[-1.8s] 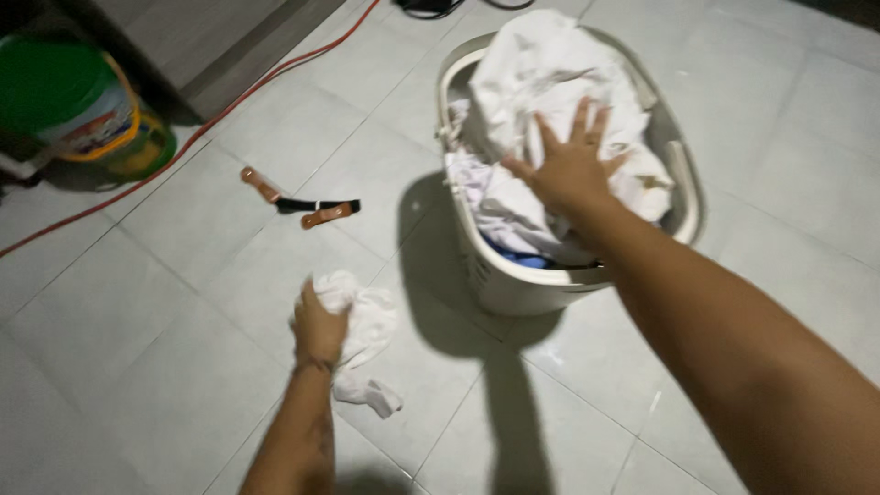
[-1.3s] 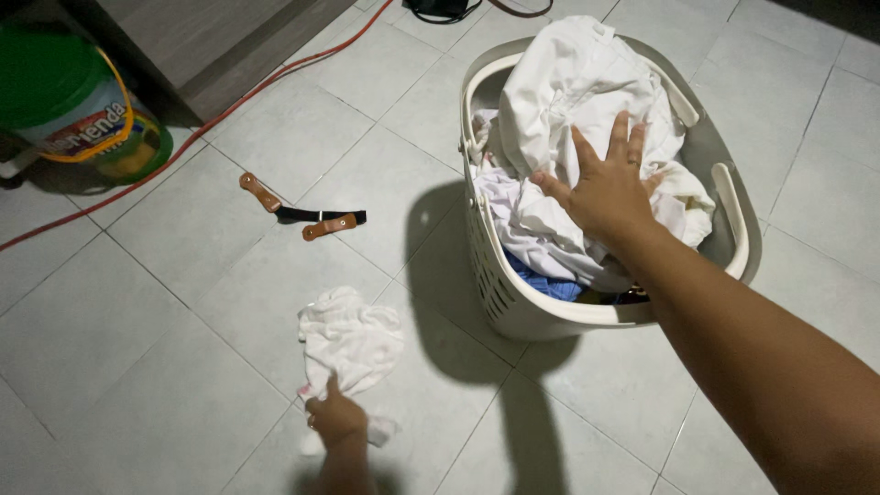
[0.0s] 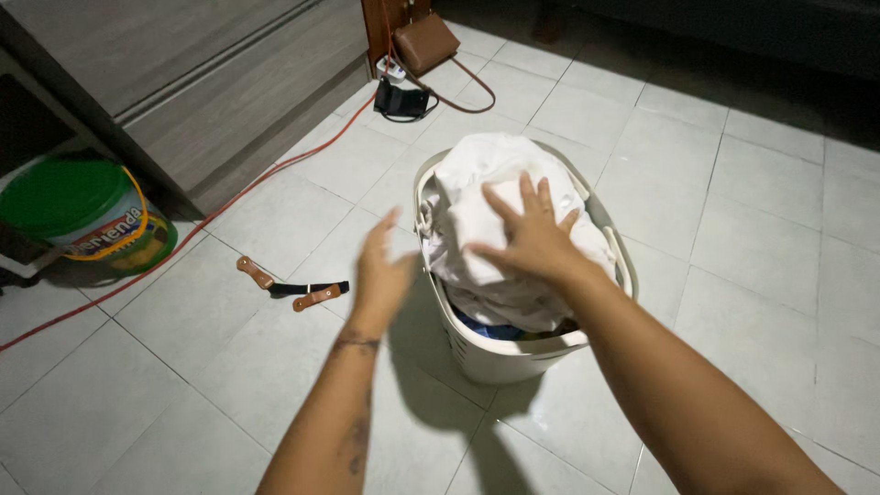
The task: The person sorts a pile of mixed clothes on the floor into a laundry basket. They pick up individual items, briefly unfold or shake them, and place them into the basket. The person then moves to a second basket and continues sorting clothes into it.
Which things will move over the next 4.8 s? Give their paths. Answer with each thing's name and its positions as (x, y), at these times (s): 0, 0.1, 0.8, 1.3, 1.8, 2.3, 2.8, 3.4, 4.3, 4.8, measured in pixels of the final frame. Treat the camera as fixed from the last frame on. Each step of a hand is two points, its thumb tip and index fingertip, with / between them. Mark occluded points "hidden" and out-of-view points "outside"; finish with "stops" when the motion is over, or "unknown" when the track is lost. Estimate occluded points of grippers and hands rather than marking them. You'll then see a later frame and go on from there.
tall white laundry basket: (520, 275) (520, 275) (520, 275) (520, 275) (524, 266) (481, 295) outside outside outside outside
white cloth with pink spot: (502, 241) (498, 244) outside stops
small green and navy printed garment: (345, 410) (345, 410) (348, 406) (482, 213) (477, 269) (432, 375) outside outside outside outside
left hand: (413, 258)/(395, 214) (360, 279)/(344, 247) (353, 396)/(328, 387) (463, 260)/(483, 222) (514, 319)/(492, 284) (456, 390)/(460, 370) outside outside unknown
right hand: (472, 247)/(496, 185) (462, 266)/(477, 200) (458, 262)/(472, 200) (484, 259)/(479, 209) (547, 372)/(525, 312) (513, 394)/(505, 386) outside outside outside outside

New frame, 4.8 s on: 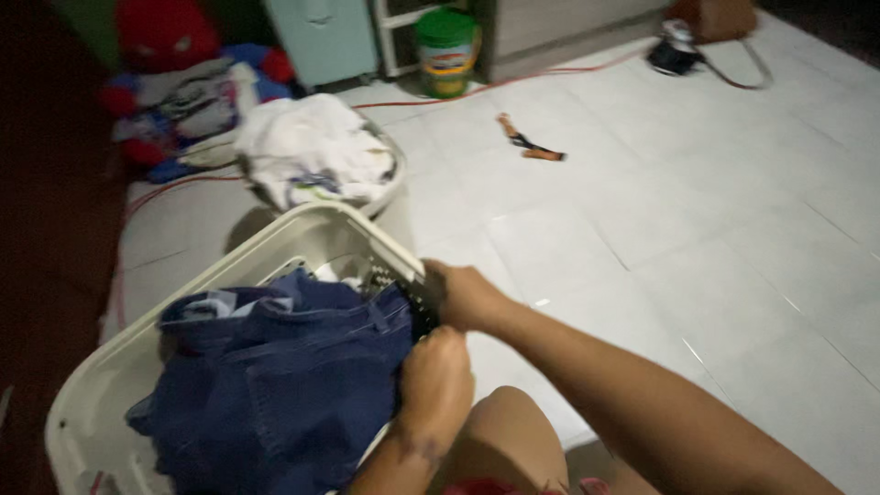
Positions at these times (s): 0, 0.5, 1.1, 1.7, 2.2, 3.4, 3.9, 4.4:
wide cream laundry basket: (254, 364) (468, 308) (539, 253) (534, 272) (527, 298) (585, 282) (618, 341) (662, 358)
dark blue jeans: (282, 385) (282, 385) (282, 385) (282, 385) (282, 385) (282, 385) (282, 385) (558, 350)
left hand: (451, 354)/(455, 355) (686, 366)/(684, 361) (723, 375)/(716, 367) (695, 372)/(698, 369) (696, 356)/(686, 362) (601, 402)/(580, 419) (631, 448)/(602, 459) (565, 349)/(524, 321)
right hand: (431, 300)/(421, 264) (674, 303)/(657, 256) (708, 302)/(718, 277) (686, 301)/(700, 267) (678, 289)/(688, 268) (670, 375)/(675, 365) (689, 442)/(683, 419) (621, 347)/(635, 280)

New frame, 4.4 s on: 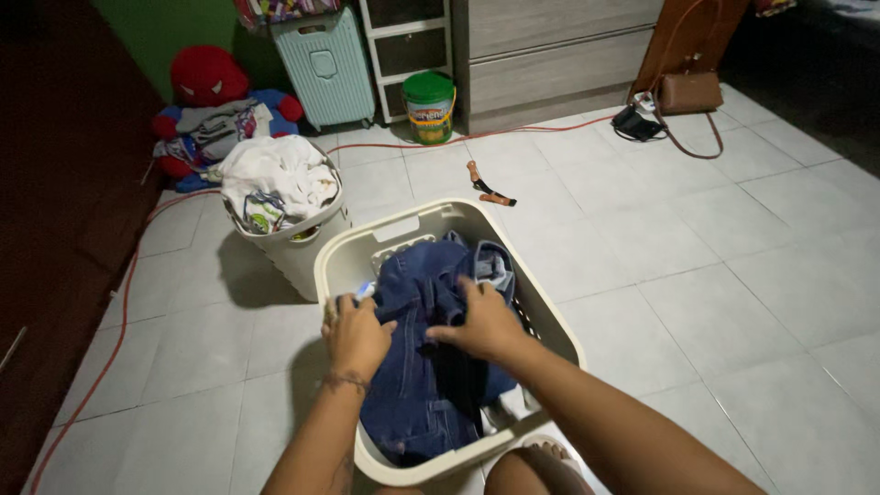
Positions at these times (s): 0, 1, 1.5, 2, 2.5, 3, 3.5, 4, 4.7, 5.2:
dark blue jeans: (429, 344) (563, 198) (692, 232) (617, 334) (611, 268) (833, 290) (833, 364) (698, 379) stops
pale lilac garment: hidden hidden (448, 277) (448, 277) (448, 277) (448, 277) (448, 277) (448, 277) (447, 273) (473, 204)
left hand: (395, 325)/(369, 299) (490, 323)/(453, 203) (525, 321)/(498, 220) (526, 297)/(537, 273) (672, 211)/(695, 148) (529, 276)/(524, 249) (454, 322)/(452, 305) (453, 327)/(428, 294) (408, 230)/(418, 227) (411, 199)/(352, 139)
right hand: (437, 327)/(463, 278) (634, 138)/(640, 104) outside (783, 367)/(800, 366) (658, 245)/(696, 187) outside outside (624, 301)/(626, 281) (464, 344)/(470, 302) (526, 130)/(505, 113)

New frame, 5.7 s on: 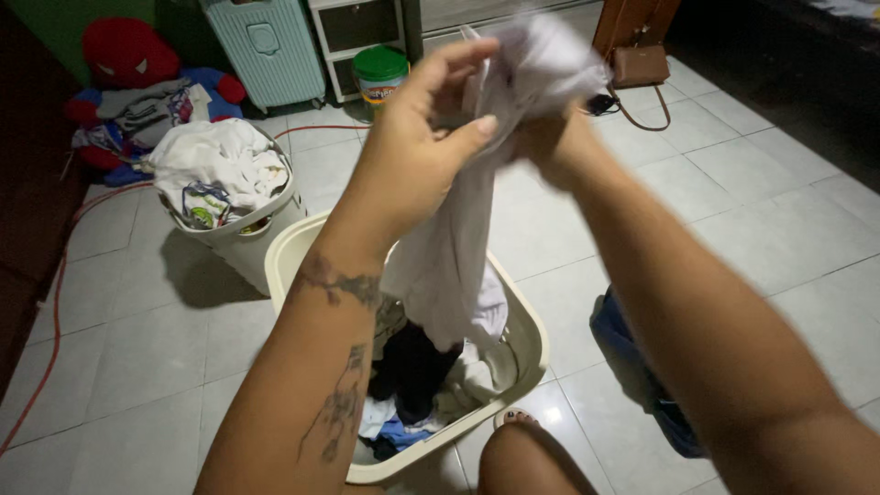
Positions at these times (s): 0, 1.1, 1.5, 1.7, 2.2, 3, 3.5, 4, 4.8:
pale lilac garment: (474, 179) (506, 269) stops
white towel with orange stripe: hidden (418, 282) (419, 275) (422, 228) (504, 131) hidden hidden (494, 241) (494, 241)
white garment: hidden hidden hidden (422, 291) (422, 291) (436, 263) (367, 183) (496, 118) (489, 251)
off-white cloth: (481, 374) (481, 374) (481, 374) (481, 374) (481, 374) (481, 374) (481, 374) (481, 374) (481, 401)
left hand: (483, 126)/(488, 62) (420, 304)/(397, 298) (407, 238)/(397, 246) (397, 160)/(403, 167) (405, 228)/(409, 234) (420, 223)/(420, 222) (266, 88)/(256, 80) (404, 290)/(397, 275) (477, 407)/(488, 386)
right hand: (489, 174)/(472, 135) (539, 174)/(536, 156) (461, 236)/(454, 214) (431, 272)/(422, 235) (537, 106)/(522, 102) (481, 254)/(458, 215) (432, 225)/(424, 198) (558, 52)/(559, 29) (504, 200)/(498, 185)

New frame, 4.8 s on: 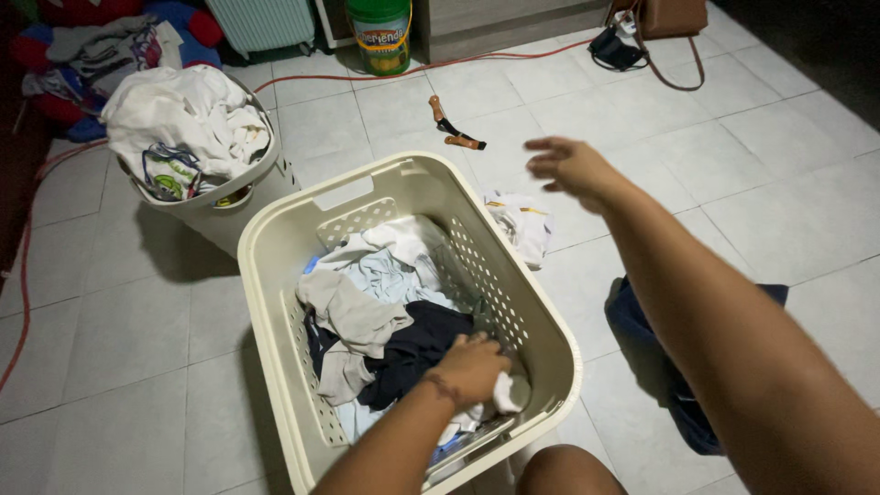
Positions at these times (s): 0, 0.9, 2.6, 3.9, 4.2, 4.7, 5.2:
off-white cloth: (498, 392) (586, 51) (492, 229) stops
grey garment: (351, 313) (369, 317) hidden (575, 343) stops
black garment with grey panel: (415, 346) (415, 346) (463, 332) outside (849, 135) (653, 268) (653, 268)
pale blue garment: (385, 279) (385, 279) (385, 279) (385, 279) (385, 279) (389, 303) (407, 284)
left hand: (491, 395)/(503, 372) (409, 286)/(400, 254) (411, 332)/(415, 330) (614, 205)/(625, 128) (431, 272)/(430, 250) (403, 358)/(385, 343) (385, 187)/(366, 192)
right hand: (532, 165)/(525, 145) (629, 29)/outside unknown

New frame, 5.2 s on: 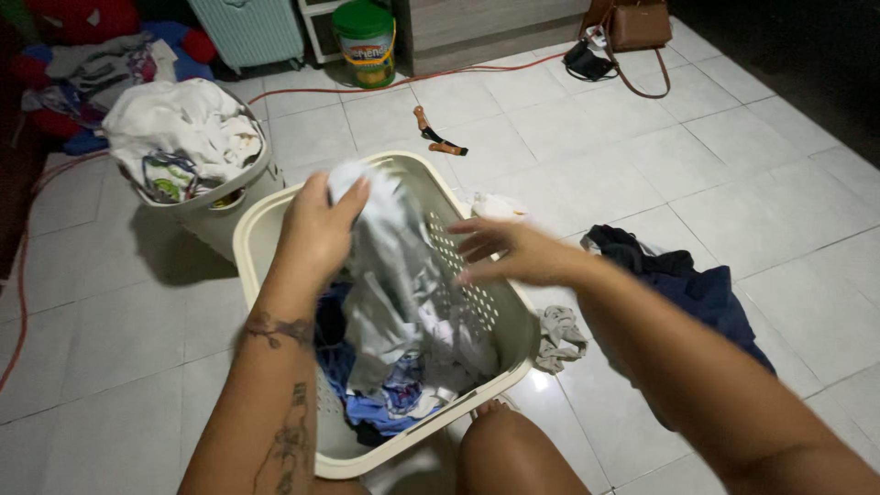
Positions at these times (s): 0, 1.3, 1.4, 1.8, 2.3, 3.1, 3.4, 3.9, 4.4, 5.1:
wide cream laundry basket: (385, 313) (366, 320) (346, 325) (300, 333) (317, 315) stops
pale blue garment: (385, 275) (550, 211) (535, 225) (496, 299) (474, 345) stops
lavender-white shirt: (454, 351) (454, 351) (454, 351) (454, 351) (454, 351) (314, 302) (280, 275) (336, 149) (479, 108) (456, 215)
left hand: (363, 188)/(347, 195) (518, 364)/(512, 351) (503, 362)/(500, 352) (468, 347)/(463, 339) (283, 294)/(274, 270) (289, 322)/(257, 274) (329, 299)/(276, 255) (302, 195)/(326, 196) (317, 221)/(318, 199) (355, 291)/(340, 264)
right hand: (472, 276)/(461, 227) (574, 166)/(571, 154) (557, 186)/(553, 175) (500, 276)/(507, 249) (382, 238)/(376, 230) (287, 243)/(306, 243) (231, 116)/(231, 134) (390, 73)/(365, 47) (515, 109)/(524, 61) (460, 202)/(460, 189)

